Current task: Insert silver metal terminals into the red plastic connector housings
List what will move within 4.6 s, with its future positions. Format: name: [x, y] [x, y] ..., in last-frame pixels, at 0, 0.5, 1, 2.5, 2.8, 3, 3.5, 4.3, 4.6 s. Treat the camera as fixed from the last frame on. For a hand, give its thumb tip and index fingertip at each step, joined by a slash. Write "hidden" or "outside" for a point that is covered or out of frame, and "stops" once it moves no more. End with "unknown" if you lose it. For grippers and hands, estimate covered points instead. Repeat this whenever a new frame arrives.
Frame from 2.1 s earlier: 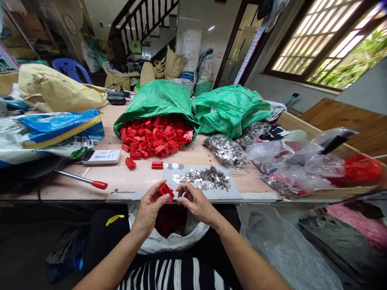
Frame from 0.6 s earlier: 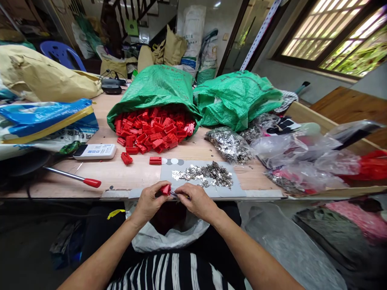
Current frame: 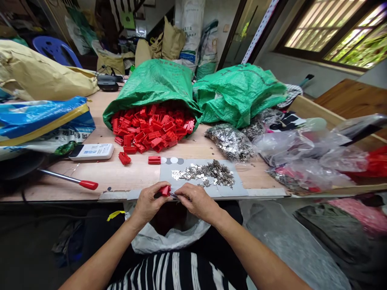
red plastic connector housing: [165, 190] [165, 191] [165, 194] [163, 202] [163, 207] [163, 207] [166, 208] [159, 213] hidden
left hand: [170, 196]/[171, 186] [171, 197]/[170, 187] [169, 199]/[171, 189] [161, 193]/[164, 195] [159, 197]/[164, 198] [158, 197]/[163, 199] [160, 198]/[164, 199] [159, 207]/[155, 209] [159, 210]/[150, 203]
right hand: [180, 196]/[173, 196] [176, 196]/[172, 196] [178, 197]/[174, 198] [178, 207]/[171, 188] [172, 210]/[165, 201] [172, 209]/[166, 202] [174, 202]/[168, 205] [163, 192]/[164, 184] [159, 161]/[157, 154]

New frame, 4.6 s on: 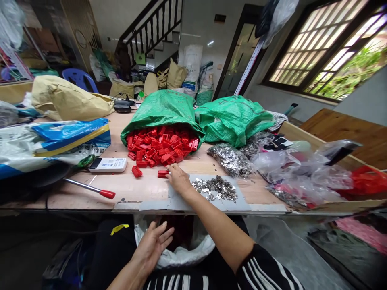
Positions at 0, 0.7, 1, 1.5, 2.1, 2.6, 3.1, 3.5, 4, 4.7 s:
red plastic connector housing: [163, 174] [176, 237] [173, 230] [172, 229] [177, 227] [179, 219] [179, 222] [181, 223] [183, 233] [178, 225]
small yellow-handled pick tool: hidden hidden hidden hidden hidden hidden hidden [202, 215] [198, 225] [197, 218]
silver metal terminal: hidden hidden hidden [205, 197] [203, 199] [191, 211] [187, 217] hidden hidden hidden
left hand: [168, 223]/[158, 217] [183, 242]/[181, 229] [172, 223]/[178, 224] [170, 225]/[171, 216] [175, 227]/[173, 213] [181, 225]/[177, 211] [182, 227]/[181, 214] [183, 230]/[179, 215] [187, 239]/[186, 225] [180, 230]/[174, 218]
right hand: [167, 175]/[165, 168] [182, 233]/[177, 228] [212, 205]/[211, 204] [207, 200]/[206, 201] [204, 203]/[203, 202] [195, 213]/[196, 214] [189, 220]/[185, 223] [191, 217]/[192, 217] [187, 230]/[192, 224] [186, 220]/[185, 214]

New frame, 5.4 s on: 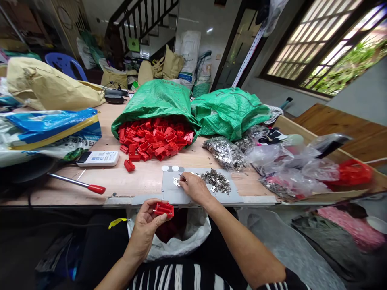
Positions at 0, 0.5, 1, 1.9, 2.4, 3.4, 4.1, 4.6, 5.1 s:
red plastic connector housing: [164, 210] [164, 202] [169, 205] [168, 196] [168, 197] [168, 211] [163, 221] hidden hidden
red plastic connector housing: [129, 165] [129, 165] [129, 165] [129, 165] [129, 165] [129, 165] [129, 165] [129, 165] [133, 173]
silver metal terminal: [180, 182] [173, 201] [176, 207] hidden hidden hidden hidden hidden hidden
left hand: [167, 212]/[160, 202] [164, 202]/[161, 190] [168, 204]/[168, 191] [172, 202]/[174, 189] [172, 203]/[174, 192] [163, 203]/[167, 204] [173, 221]/[172, 213] unknown
right hand: [182, 181]/[181, 181] [177, 201]/[174, 203] [177, 214]/[177, 207] [181, 202]/[176, 202] [179, 202]/[176, 204] [177, 214]/[168, 208] [177, 197]/[170, 195] [132, 183]/[128, 173] [135, 186]/[130, 180]

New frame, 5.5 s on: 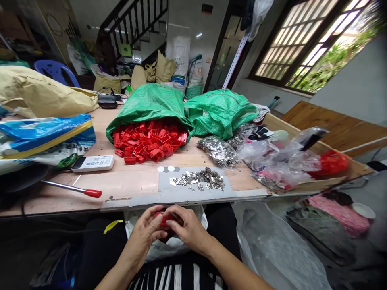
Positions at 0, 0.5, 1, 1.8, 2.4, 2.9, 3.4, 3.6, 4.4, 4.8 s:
red plastic connector housing: [162, 220] [168, 212] [169, 212] [169, 213] [169, 213] [172, 219] [175, 222] [177, 226] [163, 212] [161, 207]
small yellow-handled pick tool: hidden hidden hidden hidden hidden [188, 213] [190, 214] [190, 217] [186, 195] [185, 185]
silver metal terminal: hidden hidden [194, 185] [176, 207] hidden hidden hidden hidden hidden hidden
left hand: [162, 215]/[161, 208] [172, 217]/[167, 205] [170, 218]/[168, 205] [167, 217]/[172, 206] [164, 219]/[171, 207] [171, 222]/[175, 213] [176, 228]/[177, 217] [176, 234]/[177, 221] [165, 215]/[162, 207] [163, 209]/[160, 196]
right hand: [170, 220]/[165, 218] [195, 192]/[193, 193] [195, 190]/[193, 190] [179, 210]/[174, 211] [180, 208]/[177, 210] [176, 216]/[182, 213] [181, 221]/[183, 214] [184, 227]/[183, 216] [176, 185]/[175, 185] [174, 188]/[176, 187]

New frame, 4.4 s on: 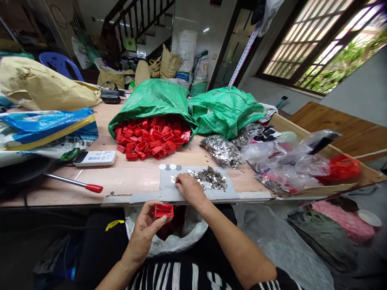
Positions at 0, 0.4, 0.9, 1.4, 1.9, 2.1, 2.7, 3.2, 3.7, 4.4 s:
red plastic connector housing: [164, 211] [162, 206] [165, 206] [173, 211] [171, 211] [173, 214] [170, 210] [174, 215] stops
small yellow-handled pick tool: [188, 194] [186, 185] [189, 192] [190, 199] [190, 201] [189, 202] [192, 202] [191, 205] stops
silver metal terminal: [176, 183] [175, 187] [176, 194] [175, 202] [175, 203] [176, 205] [181, 205] stops
left hand: [165, 215]/[162, 205] [163, 208]/[161, 195] [166, 207]/[165, 193] [173, 202]/[174, 205] [175, 204]/[174, 208] [176, 207]/[175, 211] [176, 214]/[172, 201] [179, 221]/[179, 205] stops
right hand: [177, 184]/[176, 184] [176, 187]/[177, 186] [176, 196]/[177, 193] [175, 205]/[178, 202] [177, 205]/[180, 203] [177, 207]/[181, 204] [183, 206]/[185, 204] [182, 211]/[184, 208] [182, 212]/[183, 208] [184, 209]/[186, 210]

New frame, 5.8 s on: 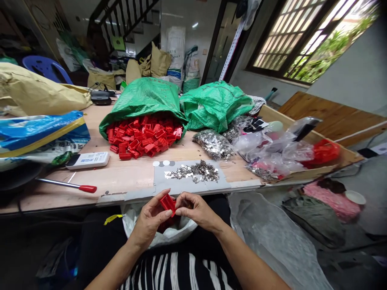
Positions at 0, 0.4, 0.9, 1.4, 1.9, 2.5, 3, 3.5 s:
red plastic connector housing: [168, 204] [169, 205] [168, 203] [167, 203] [169, 204] [169, 203] [161, 189] [162, 188]
small yellow-handled pick tool: hidden [187, 202] hidden hidden hidden [184, 198] [177, 188] [171, 191]
left hand: [170, 211]/[168, 190] [171, 213]/[170, 193] [170, 211]/[168, 189] [169, 210]/[167, 189] [172, 211]/[170, 191] [173, 211]/[171, 196] [166, 194]/[165, 184] [167, 194]/[169, 183]
right hand: [175, 212]/[178, 209] [176, 211]/[180, 206] [176, 211]/[180, 207] [176, 209]/[175, 211] [176, 213]/[177, 209] [175, 205]/[179, 201] [178, 191]/[172, 188] [176, 194]/[172, 194]

